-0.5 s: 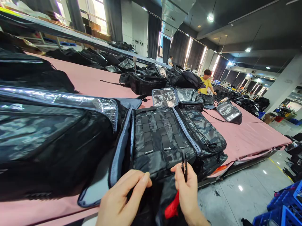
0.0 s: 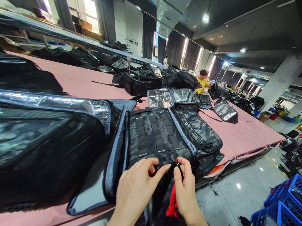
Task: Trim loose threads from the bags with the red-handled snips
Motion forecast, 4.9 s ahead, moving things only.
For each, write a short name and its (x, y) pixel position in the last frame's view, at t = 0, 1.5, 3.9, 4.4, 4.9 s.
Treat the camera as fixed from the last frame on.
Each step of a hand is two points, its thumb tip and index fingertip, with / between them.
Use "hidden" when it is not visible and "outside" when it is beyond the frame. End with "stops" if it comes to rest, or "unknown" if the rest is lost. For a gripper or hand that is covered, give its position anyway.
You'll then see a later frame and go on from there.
black camouflage backpack: (164, 144) (165, 143) (161, 158) (160, 155) (167, 158)
red-handled thread snips: (179, 168) (174, 168) (195, 158) (191, 149) (191, 156)
left hand: (167, 163)/(158, 166) (152, 168)/(153, 167) unknown
right hand: (176, 169)/(176, 161) (169, 169)/(168, 166) (186, 158)/(187, 162) (184, 154)/(187, 156) (184, 159)/(188, 163)

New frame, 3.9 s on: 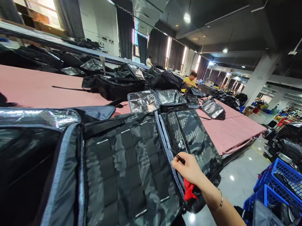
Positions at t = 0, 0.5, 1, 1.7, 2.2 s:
black camouflage backpack: (144, 166) (143, 164) (151, 165) (136, 171) (143, 171)
red-handled thread snips: (182, 161) (177, 152) (177, 159) (182, 166) (186, 173)

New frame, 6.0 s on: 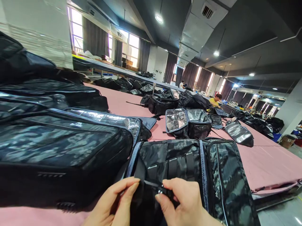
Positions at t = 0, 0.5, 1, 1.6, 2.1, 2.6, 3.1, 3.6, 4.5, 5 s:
red-handled thread snips: (163, 191) (162, 193) (183, 164) (183, 160) (174, 156) (174, 156) (173, 153) (181, 152) (176, 151) (187, 149)
right hand: (158, 200)/(159, 190) (157, 201)/(157, 196) (178, 168)/(180, 163) (179, 162)/(181, 159) (175, 159)/(176, 160) (175, 156)/(175, 159) (174, 156)/(175, 159) (179, 152)/(180, 150) (174, 153)/(176, 151) (183, 149)/(185, 149)

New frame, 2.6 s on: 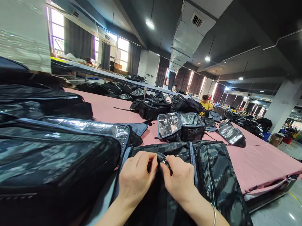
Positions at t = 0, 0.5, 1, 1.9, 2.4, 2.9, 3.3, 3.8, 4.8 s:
red-handled thread snips: (165, 163) (163, 160) (173, 158) (167, 157) (179, 154) (173, 161) (173, 160) (173, 160) (166, 158)
left hand: (155, 157)/(155, 160) (153, 156)/(156, 158) (156, 151)/(156, 155) (158, 159)/(158, 160) (160, 151)/(159, 153) (155, 150)/(155, 155) (154, 146)/(153, 151) (154, 147)/(154, 144) (153, 151)/(152, 153)
right hand: (166, 163)/(166, 166) (165, 163)/(166, 166) (170, 159)/(171, 157) (165, 160)/(167, 158) (174, 155)/(176, 155) (170, 161)/(170, 159) (170, 162)/(171, 159) (170, 162)/(171, 158) (163, 159)/(165, 159)

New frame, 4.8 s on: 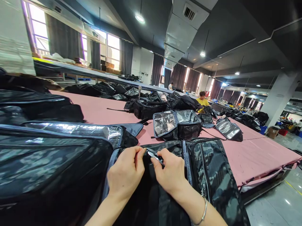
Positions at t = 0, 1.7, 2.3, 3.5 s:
black camouflage backpack: (175, 183) (168, 177) (170, 167) (167, 171)
red-handled thread snips: (157, 158) (201, 214) (192, 192) (181, 198)
left hand: (141, 152)/(141, 154) outside (131, 218)/(127, 218) unknown
right hand: (154, 159)/(156, 159) (197, 216)/(196, 211) (188, 187)/(189, 185) (173, 202)/(175, 196)

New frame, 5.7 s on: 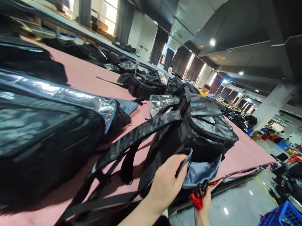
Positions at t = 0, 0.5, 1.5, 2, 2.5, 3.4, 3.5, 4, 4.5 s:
black camouflage backpack: (186, 141) (193, 141) (194, 140) (195, 140) (195, 141) (191, 144) (194, 145) (207, 151) (203, 152)
red-handled thread snips: (202, 190) (216, 168) (205, 153) (206, 154) (204, 153) (227, 134) (236, 136) (255, 144) (253, 144)
left hand: (184, 164)/(188, 158) (193, 177)/(195, 156) (193, 179)/(195, 158) (193, 179)/(195, 158) (192, 180)/(195, 159) (190, 179)/(196, 165) (181, 173)/(186, 159) (170, 173)/(172, 167) (173, 181)/(171, 175)
right hand: (211, 183)/(202, 185) (213, 171)/(215, 162) (203, 157)/(203, 154) (206, 158)/(206, 154) (202, 156)/(205, 156) (222, 132)/(221, 132) (231, 134)/(231, 132) (251, 141)/(250, 142) (249, 143)/(248, 143)

